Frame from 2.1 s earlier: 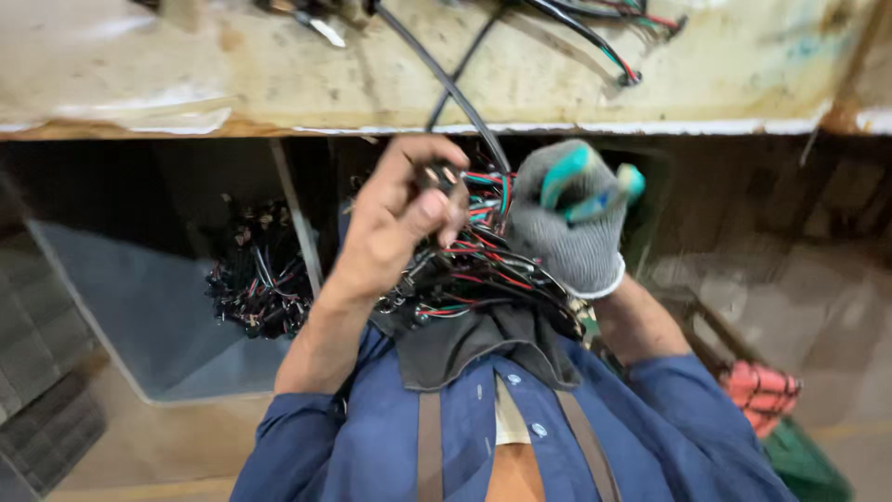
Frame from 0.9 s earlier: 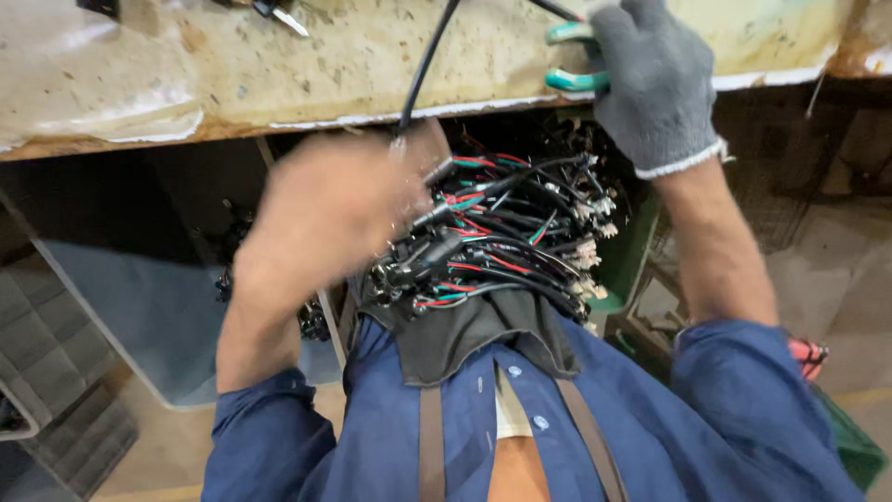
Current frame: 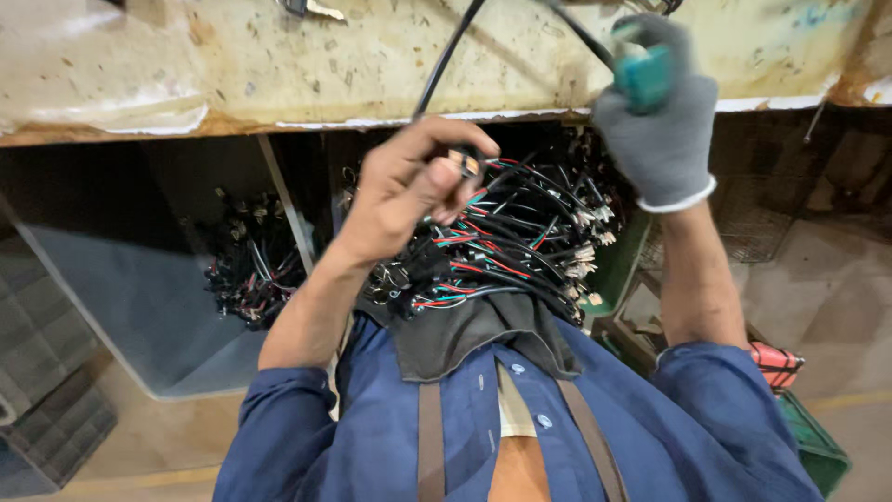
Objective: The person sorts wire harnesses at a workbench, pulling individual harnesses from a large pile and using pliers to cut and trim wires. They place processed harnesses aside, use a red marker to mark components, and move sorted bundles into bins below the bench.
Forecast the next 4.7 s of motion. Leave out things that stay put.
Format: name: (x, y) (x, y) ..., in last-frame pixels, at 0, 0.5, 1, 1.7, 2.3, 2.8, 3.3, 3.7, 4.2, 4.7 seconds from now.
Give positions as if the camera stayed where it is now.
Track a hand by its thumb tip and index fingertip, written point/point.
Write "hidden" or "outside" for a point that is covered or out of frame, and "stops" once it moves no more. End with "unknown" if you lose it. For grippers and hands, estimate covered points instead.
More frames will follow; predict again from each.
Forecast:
teal-handled pliers: (641, 78) (579, 222) (806, 242) (672, 149) (596, 96) (662, 90) (790, 221) (674, 60) (579, 62) (582, 33)
black wire harness: (571, 25) (487, 75) (433, 97) (530, 257) hidden hidden hidden hidden hidden hidden
black key switch: (460, 165) (467, 178) (480, 208) hidden hidden hidden hidden hidden hidden hidden
black wire harness: hidden hidden hidden hidden (533, 3) (541, 28) (381, 163) (461, 237) (517, 279) (517, 279)
black key switch: hidden hidden hidden hidden outside (485, 174) (466, 205) (443, 255) (418, 310) (418, 310)
left hand: (449, 161)/(478, 148) (485, 179)/(497, 159) (485, 205)/(511, 193) (473, 270)/(463, 242) outside (483, 182)/(506, 158) (486, 207)/(501, 186) (470, 250)/(511, 187) unknown
right hand: (592, 93)/(627, 46) (520, 183)/(529, 177) (575, 207)/(573, 191) unknown

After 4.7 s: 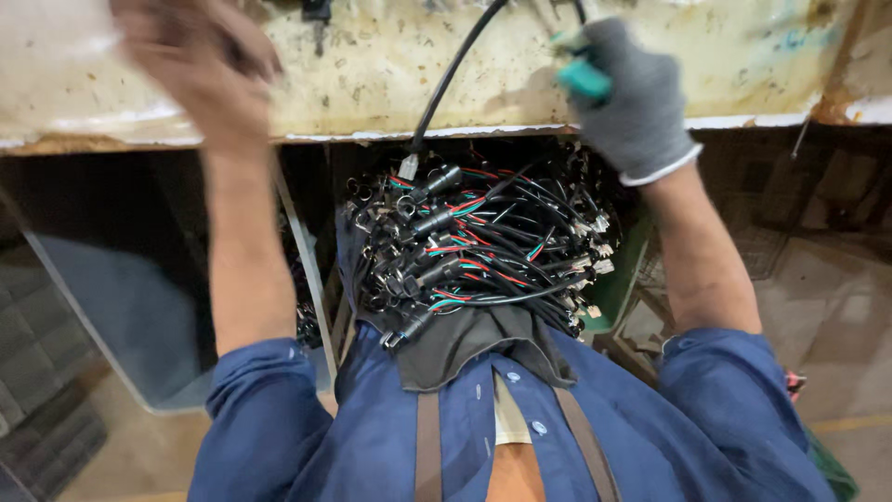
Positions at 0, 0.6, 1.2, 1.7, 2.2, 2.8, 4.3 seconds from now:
teal-handled pliers: (581, 67) (600, 269) (710, 234) (500, 38) (579, 79) (573, 98) (534, 281)
black wire harness: (578, 11) (524, 85) (464, 89) (519, 279) hidden hidden hidden
black key switch: (237, 53) (452, 193) (473, 232) hidden hidden hidden hidden
black wire harness: (457, 59) (457, 59) (457, 59) (469, 43) (478, 31) (488, 53) (418, 159)
black key switch: hidden hidden hidden hidden outside (474, 165) (472, 207)
left hand: outside/(217, 4) (478, 217)/(490, 169) (495, 254)/(504, 198) (455, 336)/(481, 291) (317, 21)/outside (479, 177)/(494, 147) (504, 213)/(510, 186)
right hand: (581, 67)/(586, 43) (519, 193)/(525, 186) (528, 211)/(535, 199) (527, 28)/(512, 19) (591, 75)/(607, 68) (607, 97)/(626, 40) (495, 232)/(505, 226)

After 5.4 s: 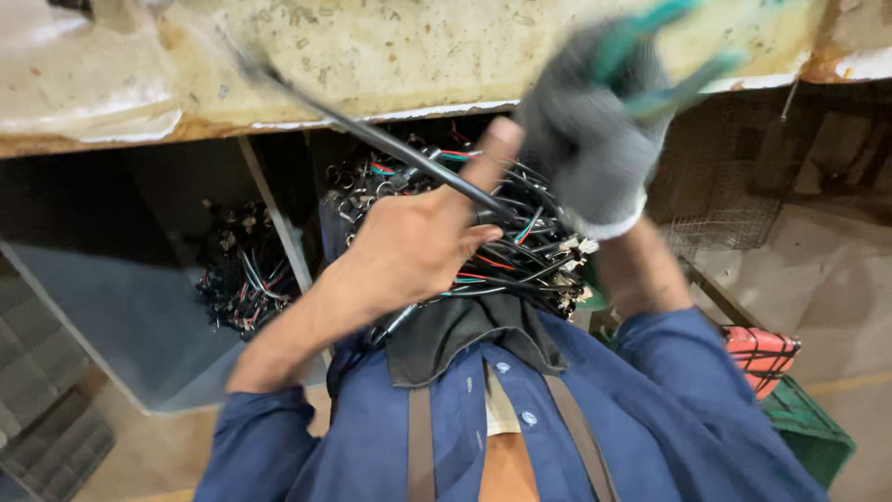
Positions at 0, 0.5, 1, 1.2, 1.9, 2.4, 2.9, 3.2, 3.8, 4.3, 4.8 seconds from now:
teal-handled pliers: (655, 67) (619, 5) (505, 72) (501, 89) outside (525, 97) (618, 93) outside (512, 83) (534, 51) (555, 57)
black wire harness: hidden hidden outside outside outside outside outside (504, 67) hidden hidden hidden
black key switch: hidden hidden hidden (208, 4) (440, 135) (448, 150) (431, 172) hidden hidden hidden hidden
left hand: (470, 236)/(493, 158) (286, 75)/(309, 17) outside (254, 22)/outside (443, 135)/(459, 121) (461, 142)/(459, 115) (443, 177)/(448, 140) (479, 256)/(498, 190) outside outside outside
right hand: (541, 74)/(547, 66) outside (540, 73)/(508, 35) (527, 58)/(519, 39) (536, 27)/outside (474, 138)/(484, 111) (535, 115)/(536, 123) outside (556, 69)/(549, 46) (525, 52)/(549, 14) (546, 55)/(576, 23)

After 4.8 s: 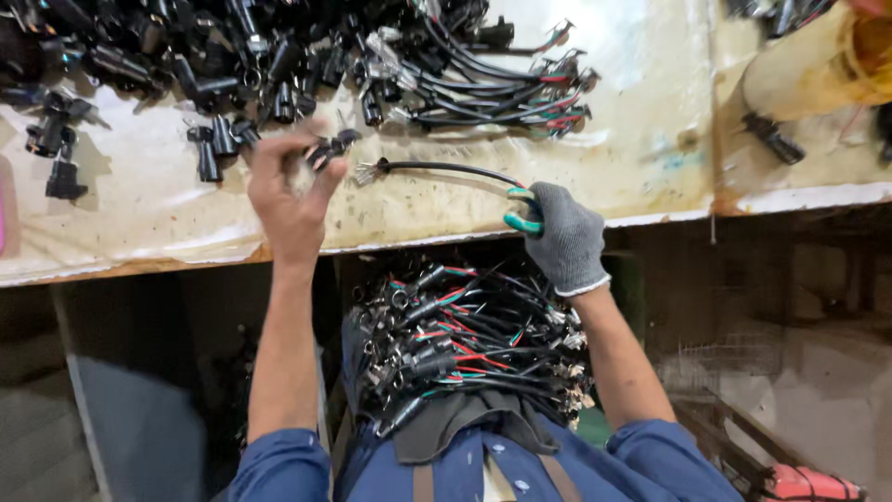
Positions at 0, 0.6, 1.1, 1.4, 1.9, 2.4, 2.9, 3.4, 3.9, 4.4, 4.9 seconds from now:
teal-handled pliers: (525, 211) (525, 249) (603, 244) (618, 264) (564, 107) (504, 181) (505, 232) (553, 208) (576, 245) (567, 191) (530, 160)
black wire harness: (446, 167) (425, 190) (409, 221) (420, 223) (449, 272) (477, 320) hidden hidden hidden hidden hidden
black key switch: (321, 155) (449, 284) (454, 292) (455, 301) hidden hidden hidden hidden hidden hidden hidden
black wire harness: hidden hidden hidden hidden hidden (434, 91) (502, 105) (497, 121) (440, 174) (438, 198) hidden
black key switch: hidden hidden hidden hidden hidden (366, 111) (418, 281) (444, 272) (443, 272) (458, 292) hidden
left hand: (346, 164)/(310, 149) (468, 276)/(473, 260) (475, 293)/(482, 269) (480, 296)/(482, 258) (434, 325)/(438, 285) (366, 130)/(367, 100) (414, 279)/(427, 271) (454, 279)/(465, 264) (465, 274)/(464, 251) (484, 303)/(473, 242) (335, 195)/(314, 157)
right hand: (520, 209)/(536, 189) (482, 267)/(484, 265) (540, 263)/(548, 268) (551, 277)/(554, 273) (581, 103)/(576, 91) (518, 192)/(513, 166) (533, 214)/(526, 196) (512, 211)/(519, 205) (515, 238)/(525, 243) (515, 228)/(522, 219) (543, 132)/(548, 127)

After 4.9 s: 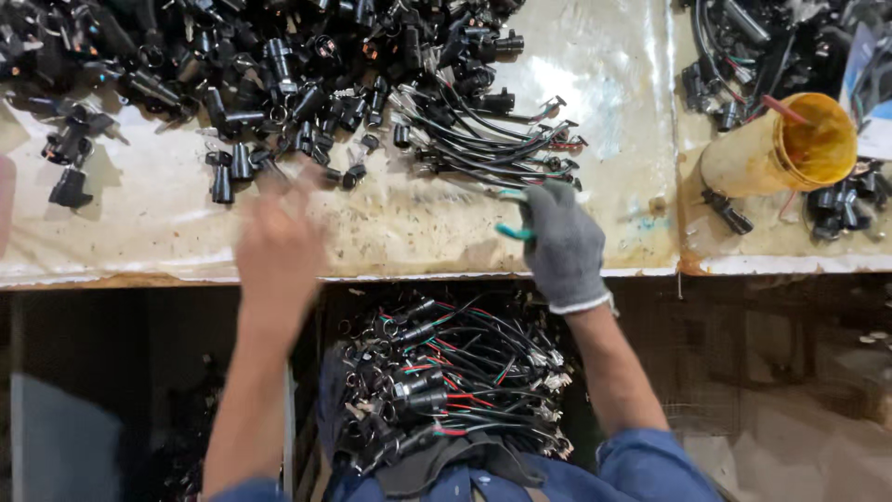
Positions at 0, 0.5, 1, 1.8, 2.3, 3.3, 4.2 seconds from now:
teal-handled pliers: (519, 215) (497, 250) (529, 252) (510, 241) (542, 224) (461, 290) (514, 307)
black wire harness: hidden (444, 236) (473, 256) (437, 157) stops
black key switch: hidden (290, 195) (412, 281) (425, 281) (432, 295) (419, 287) (437, 314)
black wire harness: hidden hidden hidden (466, 178) (473, 177) (432, 205) (414, 227)
left hand: (336, 231)/(322, 194) (288, 209)/(283, 187) (432, 298)/(421, 274) (444, 295)/(438, 266) (443, 299)/(451, 288) (418, 288)/(428, 277) (456, 312)/(458, 303)
right hand: (531, 191)/(536, 187) (513, 251)/(515, 230) (529, 250)/(537, 233) (511, 247)/(517, 235) (506, 241)/(517, 233) (473, 291)/(488, 267) (470, 304)/(475, 295)

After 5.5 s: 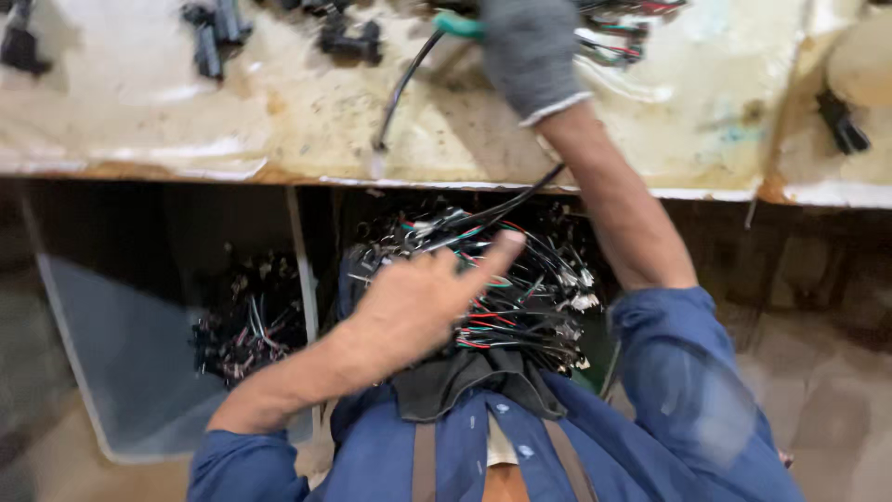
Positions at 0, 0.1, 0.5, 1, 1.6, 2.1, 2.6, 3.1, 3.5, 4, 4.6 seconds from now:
teal-handled pliers: (463, 22) (500, 16) (623, 134) (577, 113) (552, 174) (534, 243) (618, 203) (497, 118) (615, 139) (585, 144) (693, 275)
black wire harness: (411, 70) (423, 81) (472, 128) (468, 116) (504, 89) (397, 160) (424, 216) hidden hidden hidden hidden
black wire harness: (521, 348) (526, 366) hidden hidden hidden hidden hidden hidden hidden hidden hidden
black wire harness: (519, 199) (519, 199) (519, 199) (519, 199) (519, 199) (519, 199) (519, 199) (489, 79) (508, 102) (505, 70) (450, 140)
black key switch: (341, 45) (341, 45) (353, 53) (440, 207) (456, 221) (461, 238) hidden hidden hidden hidden hidden
black key switch: hidden hidden hidden hidden hidden hidden hidden hidden (330, 64) (476, 222) (470, 261)
left hand: (452, 311)/(499, 250) (438, 317)/(467, 271) (332, 74)/(323, 29) (476, 237)/(461, 197) (471, 218)/(472, 218) (480, 239)/(485, 220) (476, 283)/(501, 217) (356, 20)/outside (327, 89)/(311, 57) (477, 232)/(487, 207) (487, 264)/(492, 233)
right hand: (493, 12)/(488, 9) (528, 26)/(519, 17) (574, 128)/(591, 113) (565, 131)/(587, 108) (558, 177)/(578, 148) (510, 242)/(515, 232) (537, 204)/(540, 165) (542, 110)/(534, 91) (603, 150)/(625, 126) (565, 164)/(573, 142) (558, 250)/(559, 240)

